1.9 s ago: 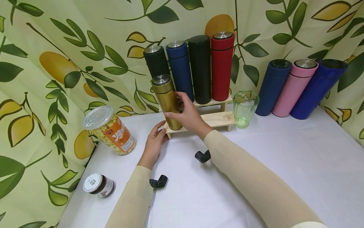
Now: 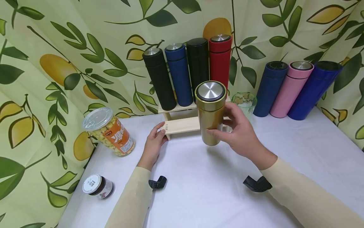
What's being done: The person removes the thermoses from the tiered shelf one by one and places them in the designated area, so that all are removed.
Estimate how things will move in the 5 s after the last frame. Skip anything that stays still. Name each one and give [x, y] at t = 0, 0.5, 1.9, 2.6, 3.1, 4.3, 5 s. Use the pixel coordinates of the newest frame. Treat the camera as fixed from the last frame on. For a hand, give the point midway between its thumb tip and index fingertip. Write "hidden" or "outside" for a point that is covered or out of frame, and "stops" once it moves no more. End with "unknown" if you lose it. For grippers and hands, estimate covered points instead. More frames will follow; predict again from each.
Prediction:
gold thermos: [211, 114] [251, 101] [283, 95] [274, 103] [273, 102] [273, 101] [277, 90]
right hand: [215, 118] [253, 105] [286, 96] [278, 102] [278, 101] [280, 100] [297, 90]

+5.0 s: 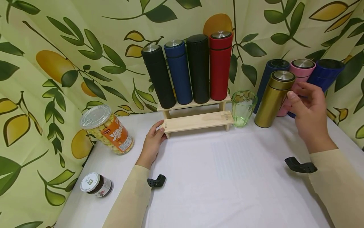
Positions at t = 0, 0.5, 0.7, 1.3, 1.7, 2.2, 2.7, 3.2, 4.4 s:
red thermos: [220, 67] [220, 67] [220, 67] [220, 67] [220, 67] [220, 67] [220, 66] [220, 66] [242, 51]
right hand: [298, 88] [300, 83] [293, 84] [258, 71] [244, 59] [230, 51] [221, 55] [223, 57] [246, 44]

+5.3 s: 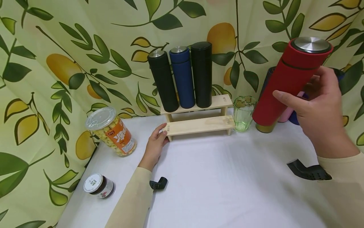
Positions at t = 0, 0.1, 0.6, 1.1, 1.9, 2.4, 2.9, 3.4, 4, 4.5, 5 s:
red thermos: [287, 82] [291, 85] [309, 92] [309, 96] [302, 105] [301, 106] [299, 105] stops
right hand: [294, 77] [299, 79] [320, 85] [320, 88] [310, 98] [309, 99] [307, 99] [306, 99] [309, 98] [319, 92] [330, 87]

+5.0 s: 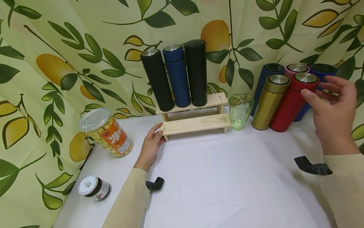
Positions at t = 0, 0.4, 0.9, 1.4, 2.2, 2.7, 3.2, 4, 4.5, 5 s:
black thermos with black lid: [197, 73] [197, 73] [197, 73] [197, 73] [197, 73] [197, 72] [197, 72] [196, 77] [199, 91] [216, 104]
right hand: [324, 83] [322, 80] [282, 88] [247, 81] [211, 70] [201, 65] [200, 67] [198, 72] [200, 89] [219, 104]

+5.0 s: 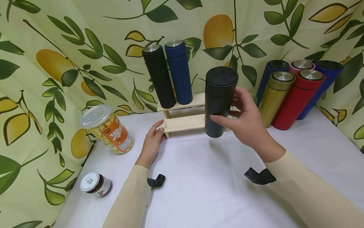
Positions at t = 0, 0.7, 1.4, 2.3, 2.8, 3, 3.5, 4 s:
black thermos with black lid: [218, 102] [265, 96] [315, 80] [332, 85] [340, 87] [337, 90] [332, 95] [327, 98]
right hand: [222, 101] [268, 97] [325, 76] unknown

